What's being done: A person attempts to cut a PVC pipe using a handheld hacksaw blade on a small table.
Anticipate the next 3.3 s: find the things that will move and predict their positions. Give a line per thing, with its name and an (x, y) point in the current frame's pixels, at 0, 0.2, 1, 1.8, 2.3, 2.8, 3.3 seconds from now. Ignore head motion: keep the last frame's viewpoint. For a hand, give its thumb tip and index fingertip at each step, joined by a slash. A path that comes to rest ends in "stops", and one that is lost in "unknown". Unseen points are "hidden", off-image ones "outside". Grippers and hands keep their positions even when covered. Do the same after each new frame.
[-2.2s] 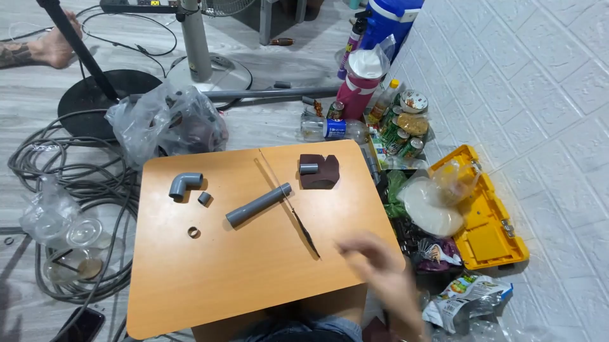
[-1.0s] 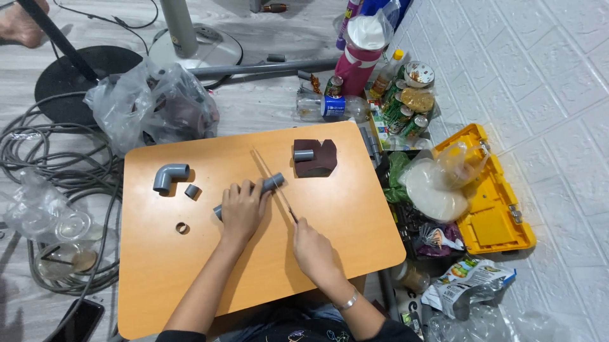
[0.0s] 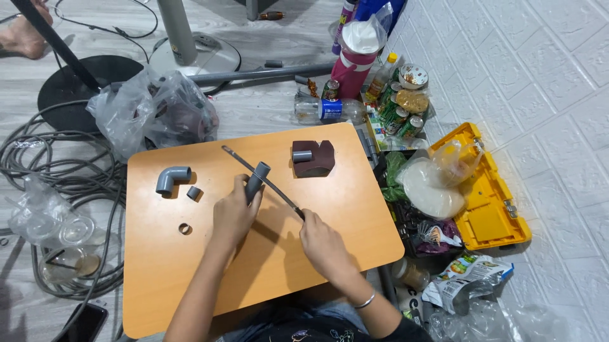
straight gray PVC pipe: (247, 192) (237, 202) (216, 234) (257, 249) (242, 251) (268, 259) (270, 263)
hacksaw blade with black handle: (271, 186) (260, 196) (249, 229) (241, 230) (260, 237) (248, 233) (251, 239)
left hand: (257, 191)/(245, 179) (251, 206)/(249, 210) (230, 238)/(232, 241) (265, 251)/(266, 250) (260, 250)/(260, 257) (282, 257)/(281, 262) (286, 262)/(284, 266)
right hand: (304, 223)/(303, 215) (300, 230)/(304, 219) (307, 250)/(307, 247) (306, 246)/(307, 242) (319, 252)/(320, 247) (306, 251)/(309, 245) (308, 264)/(304, 257)

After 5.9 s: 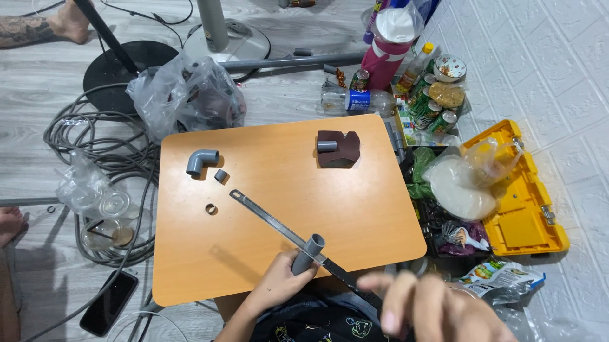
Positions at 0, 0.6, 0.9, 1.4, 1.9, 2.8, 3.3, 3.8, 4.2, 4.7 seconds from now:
straight gray PVC pipe: (303, 261) (299, 252) (300, 253) (302, 255) (303, 255) (279, 237) (294, 245) (285, 244) (276, 248) (277, 244)
hacksaw blade with black handle: (300, 243) (280, 229) (283, 229) (285, 230) (286, 229) (277, 219) (274, 218) (269, 220) (269, 230) (262, 224)
left hand: (316, 266)/(308, 274) (306, 258)/(302, 261) (308, 259)/(303, 262) (309, 262)/(306, 263) (310, 261)/(307, 264) (290, 246)/(293, 242) (301, 253)/(302, 253) (294, 253)/(295, 255) (285, 255)/(287, 254) (288, 251)/(286, 252)
right hand: (479, 334)/outside (329, 265)/(335, 259) (329, 267)/(331, 252) (332, 267)/(332, 254) (337, 267)/(334, 248) (335, 244)/(332, 230) (326, 245)/(325, 235) (324, 247)/(325, 243) (329, 252)/(329, 244) (327, 244)/(324, 233)

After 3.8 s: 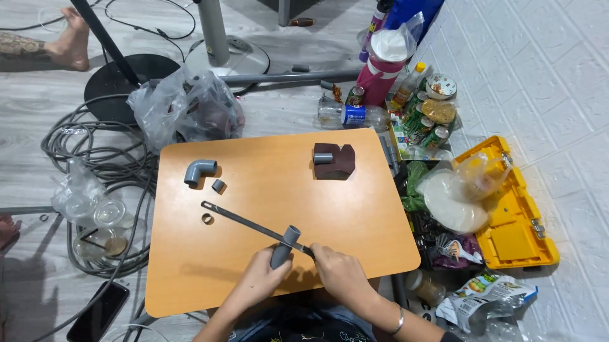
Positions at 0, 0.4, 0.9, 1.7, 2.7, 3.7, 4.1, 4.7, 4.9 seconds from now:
straight gray PVC pipe: (280, 255) (270, 258) (272, 254) (273, 257) (270, 258) (267, 247) (278, 255) stops
hacksaw blade with black handle: (265, 231) (264, 240) (257, 234) (263, 238) (257, 239) (279, 225) (300, 238) (294, 230) (294, 231)
left hand: (288, 263)/(289, 266) (279, 266)/(282, 265) (282, 262)/(281, 263) (283, 261)/(278, 268) (284, 260)/(280, 260) (278, 251)/(271, 234) (292, 262)/(271, 226) (289, 255)/(283, 235) (287, 256)/(283, 240)
right hand: (319, 258)/(319, 253) (323, 262)/(323, 255) (321, 254)/(318, 244) (327, 257)/(323, 246) (324, 252)/(317, 241) (308, 268)/(310, 256) (316, 283)/(311, 266) (311, 268)/(311, 273) (309, 269)/(311, 274)

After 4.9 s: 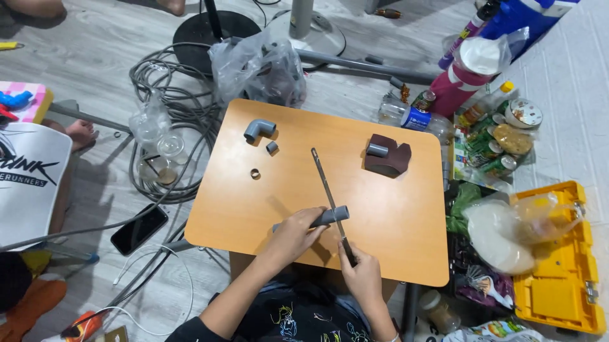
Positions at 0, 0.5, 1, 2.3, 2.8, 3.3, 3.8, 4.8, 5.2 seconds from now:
straight gray PVC pipe: (311, 220) (311, 227) (313, 228) (312, 229) (316, 233) (320, 233) (310, 226) (307, 222) (306, 221)
left hand: (323, 227)/(323, 211) (327, 228)/(310, 186) (328, 233)/(311, 187) (325, 238)/(321, 194) (330, 242)/(332, 215) (331, 243)/(336, 219) (323, 232)/(322, 215) (322, 219)/(317, 214) (322, 219)/(318, 216)
right hand: (340, 248)/(340, 253) (343, 247)/(352, 228) (344, 253)/(370, 221) (335, 260)/(381, 225) (335, 257)/(342, 250) (339, 252)/(352, 265) (342, 253)/(347, 244) (345, 245)/(348, 236) (341, 245)/(344, 238)

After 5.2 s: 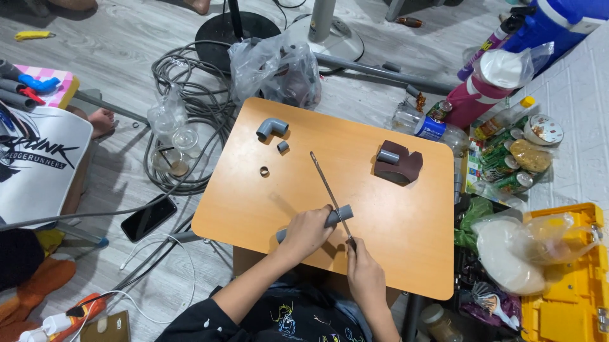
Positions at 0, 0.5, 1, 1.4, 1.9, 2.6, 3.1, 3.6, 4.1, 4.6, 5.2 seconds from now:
straight gray PVC pipe: (315, 223) (319, 225) (320, 221) (309, 207) (319, 231) (321, 225) (306, 202) (312, 211) (303, 212) (295, 204) (313, 223)
hacksaw blade with black handle: (338, 208) (342, 208) (342, 203) (339, 211) (341, 211) (339, 199) (339, 207) (331, 194) (322, 195) (315, 198) (313, 199)
left hand: (330, 223)/(327, 219) (337, 222)/(331, 222) (337, 218)/(333, 216) (320, 209)/(320, 193) (336, 230)/(332, 225) (337, 226)/(337, 219) (316, 203)/(312, 200) (322, 210)/(320, 210) (315, 216)/(310, 213) (299, 212)/(300, 209) (325, 228)/(318, 231)
right hand: (349, 250)/(352, 244) (359, 252)/(363, 242) (358, 248)/(364, 236) (359, 263)/(364, 249) (357, 259)/(363, 246) (357, 249)/(364, 233) (367, 256)/(371, 237) (362, 247)/(366, 226) (350, 237)/(349, 221) (350, 253)/(357, 234) (353, 246)/(352, 231)

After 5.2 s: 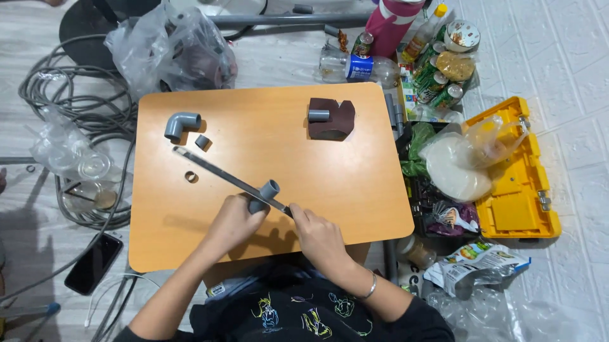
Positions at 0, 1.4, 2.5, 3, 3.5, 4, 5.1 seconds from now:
straight gray PVC pipe: (250, 210) (236, 186) (249, 185) (251, 186) (251, 184) (245, 180) (246, 181)
hacksaw blade with black handle: (242, 185) (278, 189) (284, 183) (282, 182) (286, 187) (285, 194) (274, 171)
left hand: (264, 211)/(258, 216) (258, 181)/(248, 170) (270, 182)/(265, 171) (272, 183)/(266, 173) (273, 180)/(265, 172) (267, 173)/(259, 165) (270, 175)/(260, 167)
right hand: (298, 217)/(293, 203) (301, 221)/(309, 225) (301, 215)/(305, 222) (299, 214)/(304, 221) (304, 221)/(307, 230) (302, 234)/(307, 232) (291, 203)/(298, 212)

